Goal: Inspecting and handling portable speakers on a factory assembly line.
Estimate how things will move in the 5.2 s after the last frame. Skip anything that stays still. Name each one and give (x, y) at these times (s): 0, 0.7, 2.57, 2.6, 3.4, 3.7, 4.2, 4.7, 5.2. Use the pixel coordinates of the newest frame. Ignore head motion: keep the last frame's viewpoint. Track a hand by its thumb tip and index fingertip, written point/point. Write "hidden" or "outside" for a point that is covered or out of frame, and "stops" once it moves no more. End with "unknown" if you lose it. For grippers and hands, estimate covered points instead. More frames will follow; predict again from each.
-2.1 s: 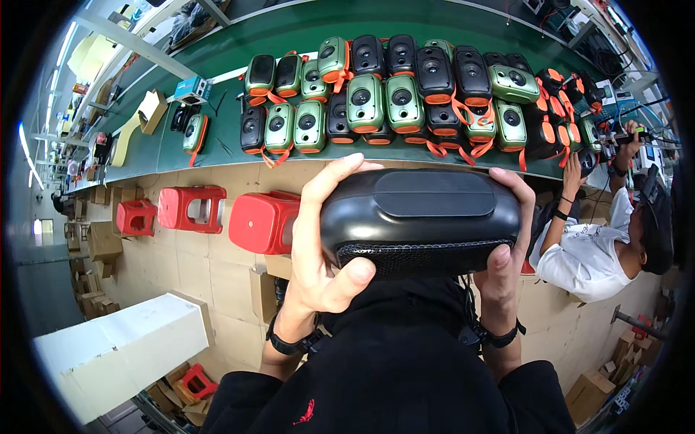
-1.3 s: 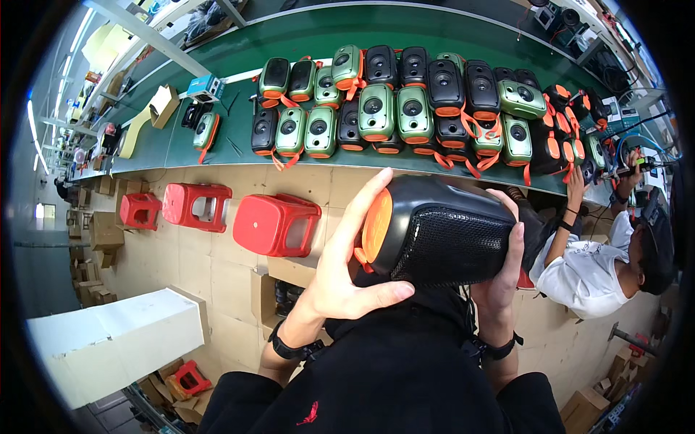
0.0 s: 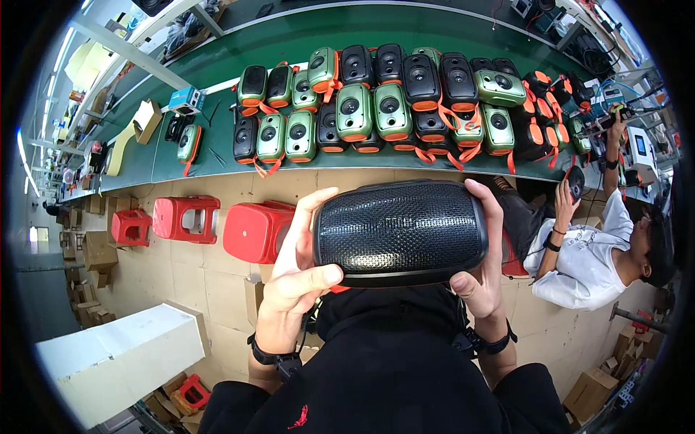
black portable speaker with orange strap: (400, 233) (387, 238) (386, 242) (387, 245) (380, 248) (387, 256) (409, 277) stops
left hand: (343, 276)/(332, 189) (374, 283)/(339, 186) (377, 291)/(322, 213) (378, 295)/(323, 215) (354, 277)/(320, 197) (356, 277)/(332, 200) (372, 277)/(368, 239) (404, 282)/(401, 229) (406, 287)/(407, 233)
right hand: (450, 283)/(470, 179) (409, 299)/(417, 210) (409, 282)/(402, 202) (410, 284)/(403, 204) (397, 286)/(400, 193) (398, 296)/(409, 197) (406, 306)/(414, 230) (398, 294)/(421, 224) (407, 295)/(414, 227)

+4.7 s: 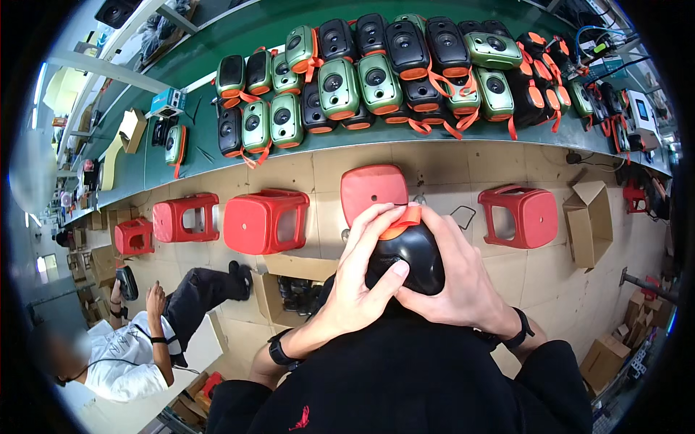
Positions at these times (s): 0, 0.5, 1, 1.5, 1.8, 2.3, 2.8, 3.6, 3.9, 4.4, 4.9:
black portable speaker with orange strap: (405, 263) (404, 267) (402, 263) (409, 273) (405, 277) (426, 229) (415, 229) (403, 227) (401, 239) (402, 244) (414, 222)
left hand: (405, 273)/(397, 214) (407, 280)/(404, 219) (407, 267)/(397, 215) (403, 317)/(389, 218) (395, 319)/(383, 225) (409, 278)/(382, 191) (388, 278)/(374, 174) (409, 274)/(380, 165) (390, 288)/(378, 179) (403, 274)/(379, 197) (389, 292)/(357, 192)
right hand: (400, 285)/(418, 207) (408, 287)/(411, 212) (415, 276)/(413, 205) (458, 290)/(435, 208) (439, 304)/(430, 214) (399, 279)/(465, 204) (390, 268)/(474, 224) (409, 287)/(450, 174) (411, 303)/(431, 190) (406, 278)/(416, 189) (500, 226)/(465, 157)

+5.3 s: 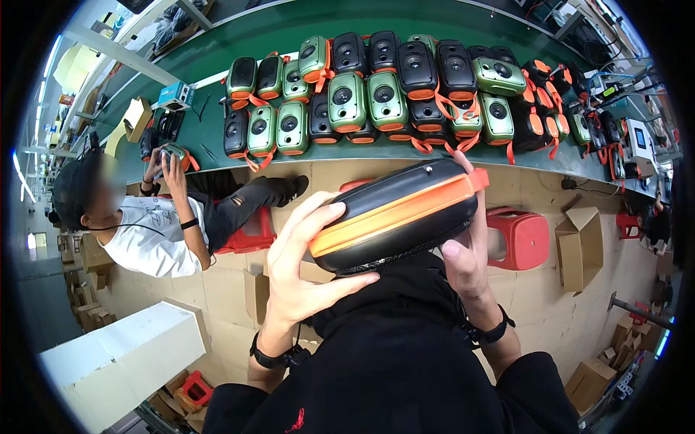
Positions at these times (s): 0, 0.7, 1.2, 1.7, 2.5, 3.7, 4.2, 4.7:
black portable speaker with orange strap: (394, 217) (402, 217) (400, 211) (397, 216) (380, 216) (410, 178) (433, 174) (418, 210)
left hand: (373, 280)/(340, 206) (385, 272)/(355, 218) (382, 271)/(339, 212) (376, 276)/(332, 223) (348, 276)/(304, 218) (387, 236)/(355, 184) (399, 238)/(363, 160) (381, 260)/(347, 170)
right hand: (448, 242)/(457, 160) (454, 237)/(465, 156) (471, 230)/(462, 153) (468, 236)/(463, 157) (433, 231)/(429, 161) (419, 205)/(462, 150) (463, 207)/(497, 149) (473, 239)/(483, 155)

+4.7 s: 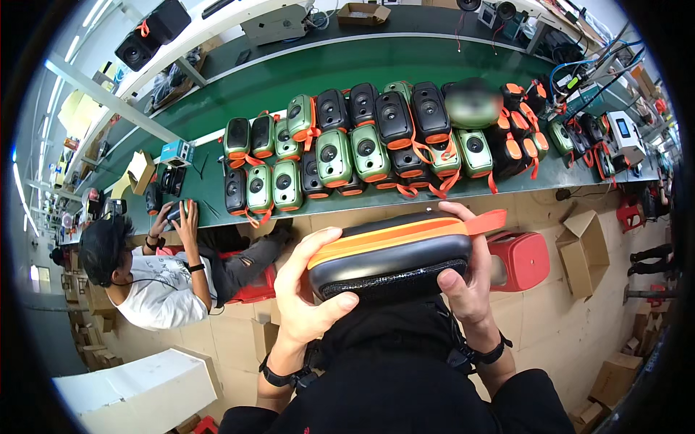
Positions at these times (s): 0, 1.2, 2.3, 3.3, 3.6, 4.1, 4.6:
black portable speaker with orange strap: (390, 258) (390, 261) (378, 250) (396, 241) (394, 234) (391, 259) (389, 348)
left hand: (363, 301)/(332, 230) (347, 282)/(325, 207) (346, 252)/(318, 205) (390, 283)/(319, 194) (392, 274)/(321, 192) (382, 294)/(324, 203) (376, 391)/(381, 310)
right hand: (436, 277)/(446, 202) (400, 331)/(483, 265) (437, 279)/(450, 208) (399, 322)/(482, 255) (396, 309)/(475, 248) (433, 310)/(458, 225) (403, 374)/(391, 317)

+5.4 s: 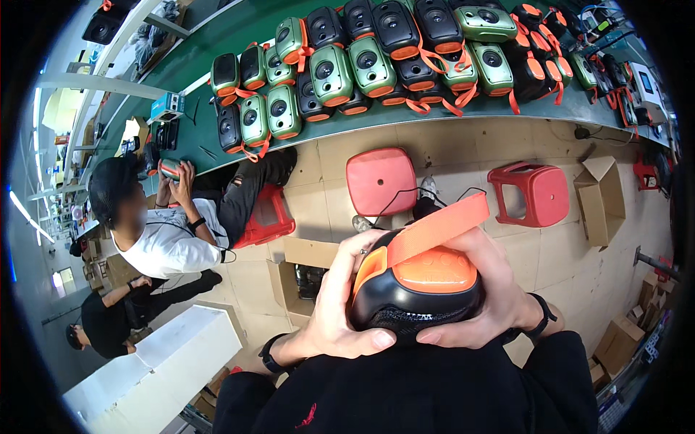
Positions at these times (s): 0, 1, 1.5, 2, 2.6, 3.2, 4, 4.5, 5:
black portable speaker with orange strap: (417, 288) (417, 215) (434, 177) (446, 171) (418, 220) (411, 235) (401, 269) (399, 255) (401, 239)
left hand: (396, 340)/(380, 230) (408, 259)/(375, 161) (390, 216)/(374, 121) (396, 212)/(384, 107) (399, 255)/(375, 132) (398, 270)/(388, 174) (391, 322)/(384, 229) (412, 296)/(387, 205) (384, 309)/(360, 209)
right hand: (418, 334)/(427, 239) (402, 283)/(445, 158) (394, 211)/(497, 144) (402, 207)/(505, 146) (423, 277)/(448, 143) (418, 261)/(422, 177) (411, 313)/(405, 222) (418, 298)/(412, 204) (468, 251)/(454, 154)

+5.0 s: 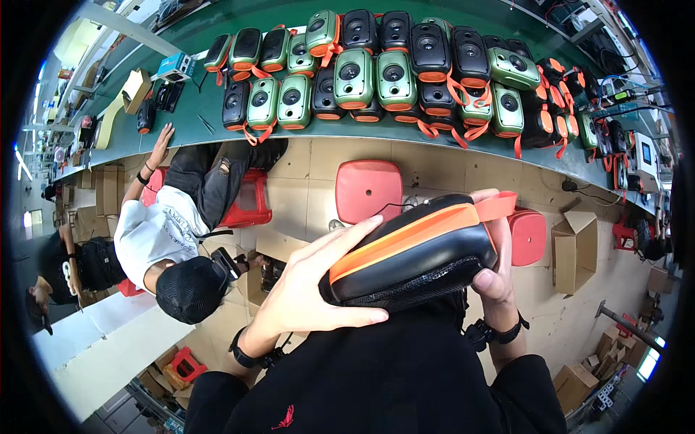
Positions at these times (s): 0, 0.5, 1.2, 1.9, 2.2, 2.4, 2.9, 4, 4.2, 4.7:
black portable speaker with orange strap: (410, 255) (408, 274) (431, 189) (428, 187) (429, 186) (432, 185) (430, 188) (430, 188) (431, 191) (422, 211)
left hand: (382, 319)/(378, 219) (372, 330)/(378, 230) (416, 241)/(378, 161) (424, 241)/(385, 152) (419, 239)/(356, 130) (420, 242)/(357, 131) (419, 242)/(356, 134) (441, 229)/(366, 126) (443, 222)/(360, 128) (409, 235)/(350, 123)
right hand: (473, 277)/(469, 186) (457, 298)/(452, 215) (418, 266)/(504, 182) (406, 254)/(504, 199) (408, 247)/(507, 209) (408, 247)/(508, 207) (402, 260)/(510, 206) (459, 260)/(510, 179) (467, 253)/(508, 176) (467, 287)/(504, 187)

